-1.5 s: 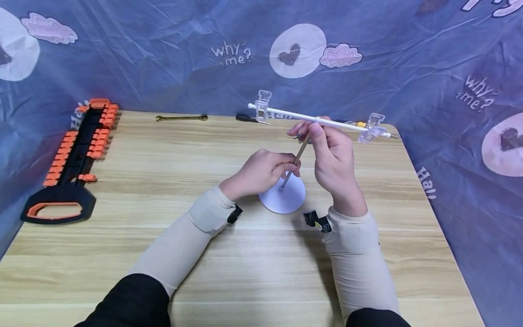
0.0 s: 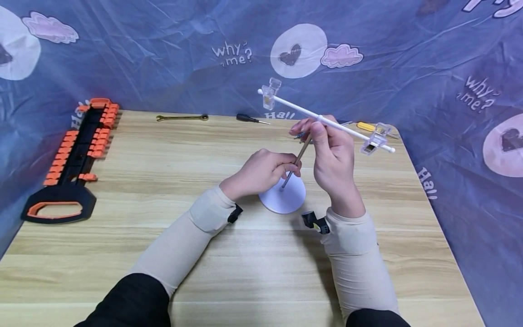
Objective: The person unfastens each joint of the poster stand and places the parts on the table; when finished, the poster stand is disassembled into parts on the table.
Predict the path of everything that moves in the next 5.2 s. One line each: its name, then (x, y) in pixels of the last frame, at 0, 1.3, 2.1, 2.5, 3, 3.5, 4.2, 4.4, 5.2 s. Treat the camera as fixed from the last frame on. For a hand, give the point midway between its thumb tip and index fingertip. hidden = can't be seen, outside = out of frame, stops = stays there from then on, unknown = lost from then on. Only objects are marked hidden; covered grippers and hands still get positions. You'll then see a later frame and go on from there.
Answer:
white crossbar with clear clips: (320, 119) (373, 108) (387, 115) (353, 131) (336, 147) (331, 152) (327, 157) (326, 158) (323, 161)
right hand: (311, 124) (363, 108) (379, 112) (356, 130) (343, 147) (337, 154) (333, 158) stops

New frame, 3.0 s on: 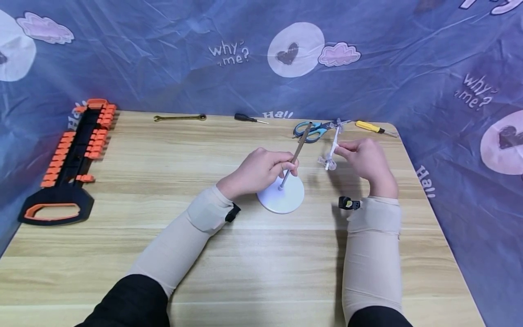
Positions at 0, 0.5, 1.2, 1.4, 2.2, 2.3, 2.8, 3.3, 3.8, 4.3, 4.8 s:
white crossbar with clear clips: (334, 146) (329, 151) (325, 156) (324, 157) stops
right hand: (341, 146) (335, 153) (331, 157) (331, 157) (331, 158) (331, 158) (332, 159) (333, 162) (334, 162) (335, 160) (339, 152)

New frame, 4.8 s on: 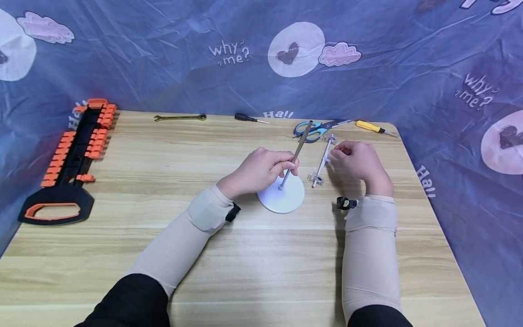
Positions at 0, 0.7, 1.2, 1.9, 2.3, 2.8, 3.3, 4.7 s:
left hand: (300, 167) (291, 179) (282, 190) stops
right hand: (339, 152) (339, 149) (336, 143) (336, 125) (328, 120) (321, 123) (314, 138) (303, 149)

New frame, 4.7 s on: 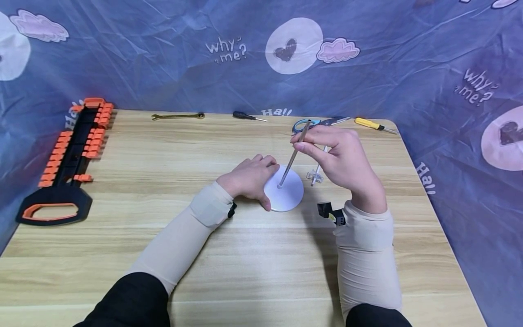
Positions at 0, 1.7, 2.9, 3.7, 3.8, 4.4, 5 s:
metal rod: (295, 153) (295, 152) (294, 152) (294, 152) (295, 152) (295, 152) (302, 140)
right hand: (301, 147) (301, 143) (298, 155) (297, 154) (297, 155) (294, 162) (300, 152)

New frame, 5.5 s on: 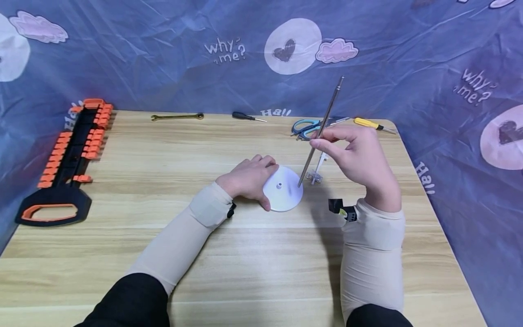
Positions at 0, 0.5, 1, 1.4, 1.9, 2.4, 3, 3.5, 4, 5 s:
metal rod: (320, 133) (323, 135) (339, 148) (344, 163) (341, 164) stops
right hand: (318, 141) (323, 138) (342, 139) (348, 154) (347, 157) (345, 151) stops

